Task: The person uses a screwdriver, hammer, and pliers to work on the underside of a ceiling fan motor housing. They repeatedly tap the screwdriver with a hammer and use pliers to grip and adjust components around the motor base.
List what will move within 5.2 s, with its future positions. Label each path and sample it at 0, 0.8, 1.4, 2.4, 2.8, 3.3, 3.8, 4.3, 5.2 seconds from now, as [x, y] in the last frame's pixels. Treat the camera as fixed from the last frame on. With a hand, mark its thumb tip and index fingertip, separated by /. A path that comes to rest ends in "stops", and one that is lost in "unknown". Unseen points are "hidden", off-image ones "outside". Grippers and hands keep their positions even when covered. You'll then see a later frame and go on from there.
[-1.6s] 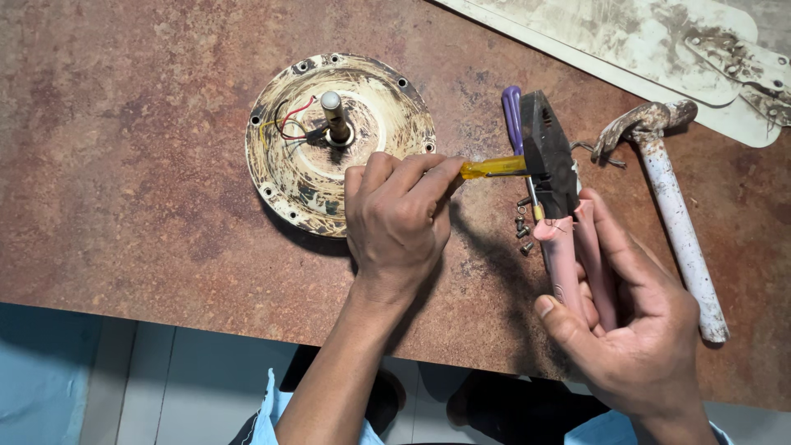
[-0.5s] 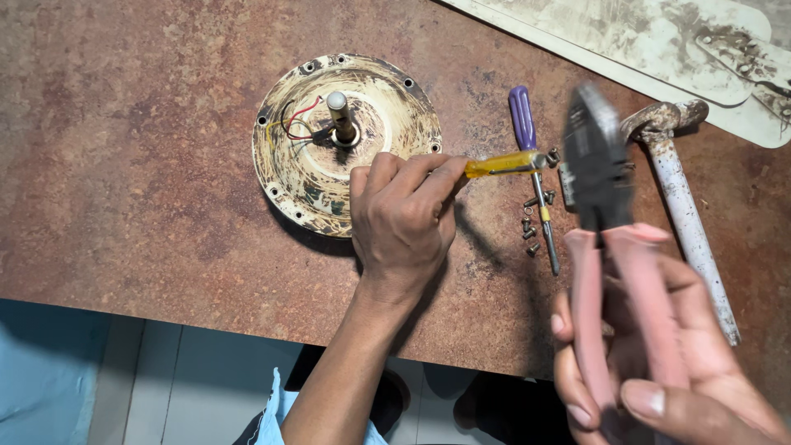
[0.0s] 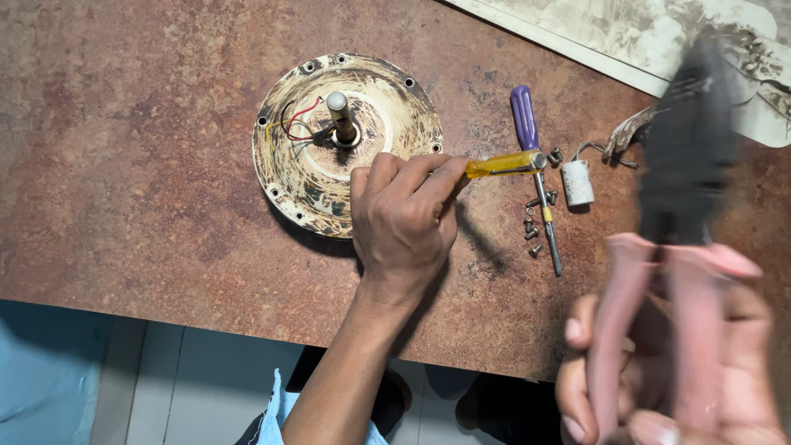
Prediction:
pink-handled pliers: [675, 247] [619, 242] [659, 247] [607, 202] [594, 200] [606, 195] [610, 220] [568, 247] [549, 262]
yellow tester screwdriver: [497, 166] [494, 166] [491, 164] [494, 181] [492, 181] [499, 177] [489, 165] stops
left hand: [458, 175]/[462, 159] [464, 175]/[461, 160] [462, 175]/[459, 160] [456, 179]/[457, 138] [452, 183]/[458, 136] [440, 193]/[455, 143] [468, 171]/[466, 152] [464, 169]/[468, 152] [462, 166]/[467, 150]
right hand: [615, 407]/[639, 253] [617, 389]/[620, 244] [583, 394]/[641, 249] [537, 312]/[562, 190] [538, 320]/[550, 199] [544, 322]/[560, 194] [577, 350]/[570, 235] [550, 381]/[548, 266] [536, 396]/[540, 286]

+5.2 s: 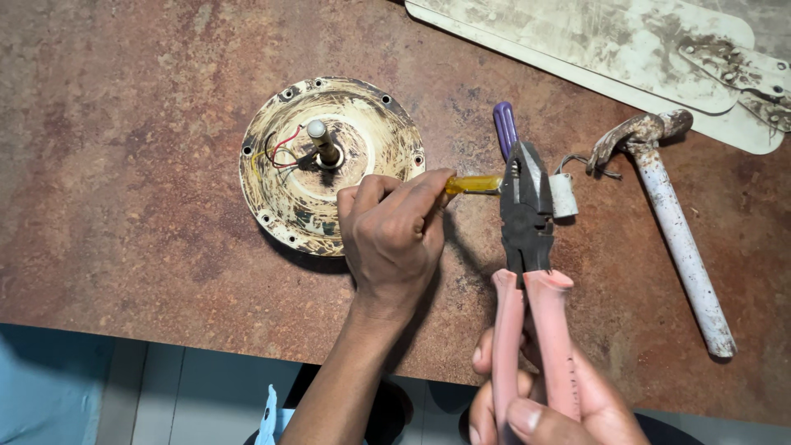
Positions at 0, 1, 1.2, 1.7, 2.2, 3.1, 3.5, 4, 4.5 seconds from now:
pink-handled pliers: [530, 278] [542, 278] [547, 276] [551, 256] [557, 260] [507, 236] [441, 252] stops
left hand: [442, 185]/[446, 169] [439, 183]/[446, 169] [439, 183]/[444, 169] [439, 184]/[441, 171] [438, 182]/[439, 173] [437, 186]/[435, 177] [433, 195]/[429, 159] [433, 198]/[426, 151] [347, 180]/[345, 168]
right hand: [519, 413]/[526, 300] [509, 403]/[522, 289] [509, 389]/[524, 289] [527, 368]/[532, 272] [530, 375]/[525, 276] [497, 290]/[530, 222] [486, 268]/[502, 218] [471, 218]/[500, 170] [462, 170]/[485, 156]

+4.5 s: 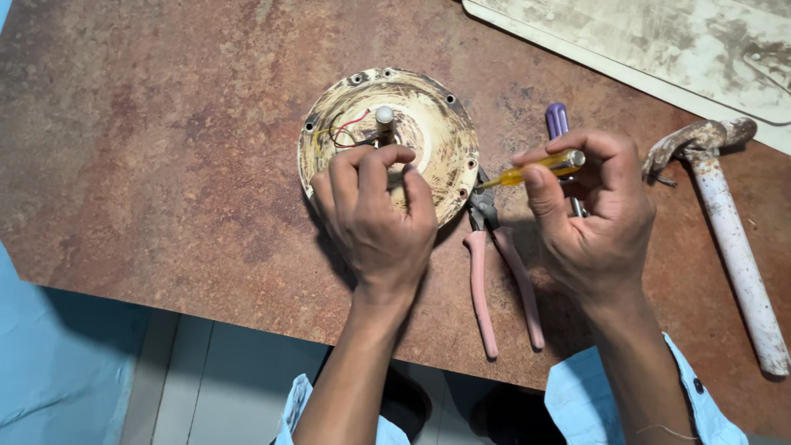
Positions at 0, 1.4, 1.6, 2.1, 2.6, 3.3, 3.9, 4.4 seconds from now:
yellow tester screwdriver: [531, 171] [554, 188] [531, 215] [540, 197] [547, 198] [545, 193] [524, 188] [542, 195]
left hand: [406, 171]/[406, 159] [334, 158]/[300, 156] [325, 152]/[284, 145] [394, 186]/[280, 177] [425, 187]/[311, 201] [432, 188]/[301, 196] [429, 188]/[302, 195] [422, 185]/[303, 194]
right hand: [530, 166]/[553, 153] [558, 177]/[573, 173] [533, 206]/[554, 197] [543, 191]/[565, 188] [546, 197]/[570, 191] [532, 188]/[565, 182] [512, 177]/[537, 169] [523, 190]/[558, 176]

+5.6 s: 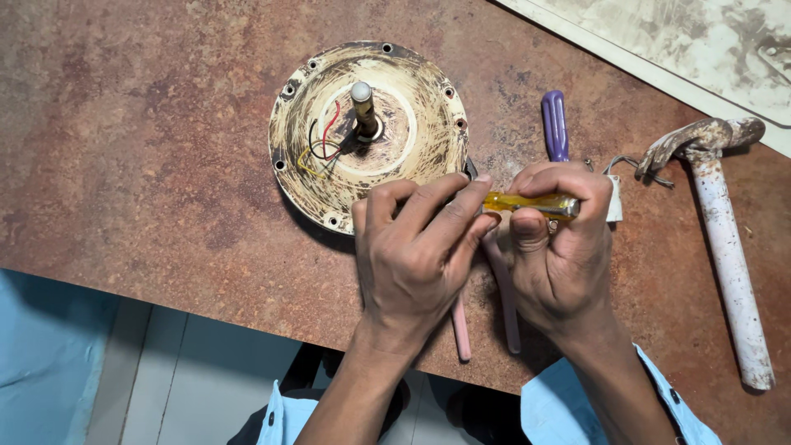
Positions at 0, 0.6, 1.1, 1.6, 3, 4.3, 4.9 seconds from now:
yellow tester screwdriver: [522, 203] [505, 180] [493, 185] [492, 188] [498, 190] stops
white rusty claw hammer: [724, 227] [724, 227] [724, 227] [739, 170] [636, 235] [733, 234] [713, 234]
left hand: [491, 217]/[479, 181] [472, 199]/[465, 184] [460, 204]/[457, 188] [459, 205]/[457, 191] [460, 210]/[458, 197] stops
right hand: [516, 220]/[541, 185] [554, 178]/[564, 187] [652, 193]/[692, 186] [721, 180]/[741, 187] [620, 239]/[661, 197] [767, 286]/[696, 260] [718, 266]/[665, 251]

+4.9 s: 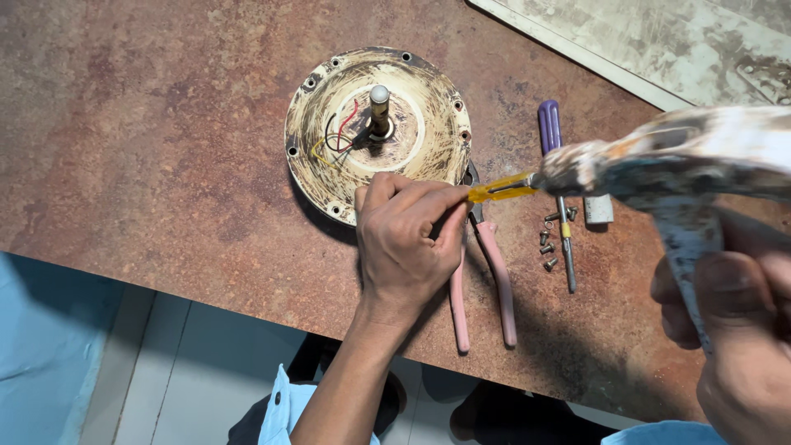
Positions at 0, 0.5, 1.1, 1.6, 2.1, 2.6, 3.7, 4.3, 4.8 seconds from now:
yellow tester screwdriver: [498, 189] [495, 187] [497, 186] [502, 171] [501, 171] [500, 173] [500, 175] [506, 170] [506, 177]
white rusty claw hammer: [686, 210] [675, 213] [715, 210] [698, 204] [672, 201] [668, 196] [664, 199] [713, 189] [676, 196]
left hand: [463, 205]/[463, 193] [463, 202]/[460, 192] [458, 204]/[459, 192] [471, 218]/[463, 164] [473, 206]/[465, 177] [470, 200]/[463, 181] stops
right hand: [695, 247]/[649, 240] [699, 250]/[660, 217] [719, 245]/[682, 213] [658, 230]/[662, 195] [639, 227]/[647, 210] [638, 233]/[642, 206] [638, 231]/[639, 219] [693, 225]/[674, 233] [651, 223]/[645, 243]

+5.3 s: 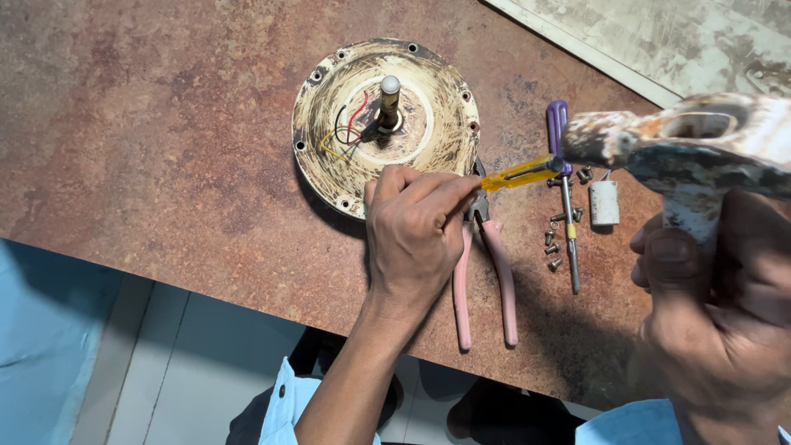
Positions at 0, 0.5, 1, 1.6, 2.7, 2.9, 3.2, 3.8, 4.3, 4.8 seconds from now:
white rusty claw hammer: [692, 193] [670, 195] [686, 195] [708, 206] [682, 213] [718, 203] [699, 193] [747, 167] [717, 193] [707, 197]
right hand: [656, 215]/[649, 226] [645, 226]/[648, 227] [661, 224]/[663, 206] [689, 261]/[700, 219] [667, 251]/[667, 214] [685, 239]/[675, 199] [681, 217]/[676, 187] [713, 181]/[730, 167] [688, 193]/[713, 168] [690, 212]/[709, 191]

